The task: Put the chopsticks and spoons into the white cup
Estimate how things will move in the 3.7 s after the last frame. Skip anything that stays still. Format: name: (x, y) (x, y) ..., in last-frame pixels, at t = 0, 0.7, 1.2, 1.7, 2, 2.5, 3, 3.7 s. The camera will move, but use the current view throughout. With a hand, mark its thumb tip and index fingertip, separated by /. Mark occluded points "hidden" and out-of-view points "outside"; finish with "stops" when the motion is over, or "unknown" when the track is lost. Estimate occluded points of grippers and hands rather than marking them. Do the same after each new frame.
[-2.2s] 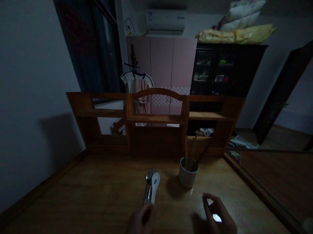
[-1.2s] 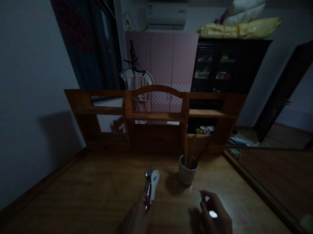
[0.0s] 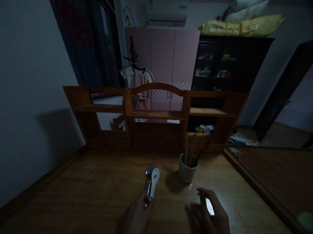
left hand: (151, 198)/(151, 203) (150, 198)/(151, 202) (150, 199)/(150, 203) (151, 200)/(150, 203) (149, 200)/(150, 201) (149, 200)/(150, 198) (147, 196)/(149, 194) (146, 198)/(145, 197)

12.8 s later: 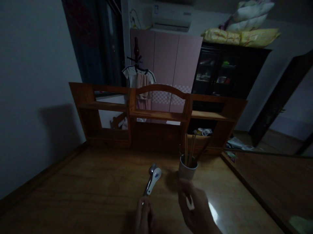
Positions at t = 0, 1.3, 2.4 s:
metal spoon: (149, 179) (151, 175) (139, 178)
right hand: (187, 197)/(181, 189) (178, 204)/(176, 203) (179, 204)/(176, 203)

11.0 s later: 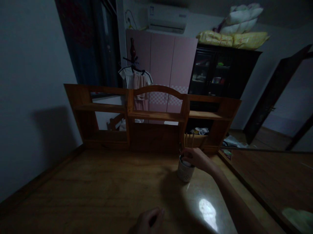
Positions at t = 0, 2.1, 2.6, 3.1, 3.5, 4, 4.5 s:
right hand: (183, 158)/(182, 156) (202, 145)/(202, 146) (258, 163)/(253, 162) (215, 195)/(214, 190) (213, 198)/(210, 193) (215, 199)/(211, 193) (187, 182)/(190, 161)

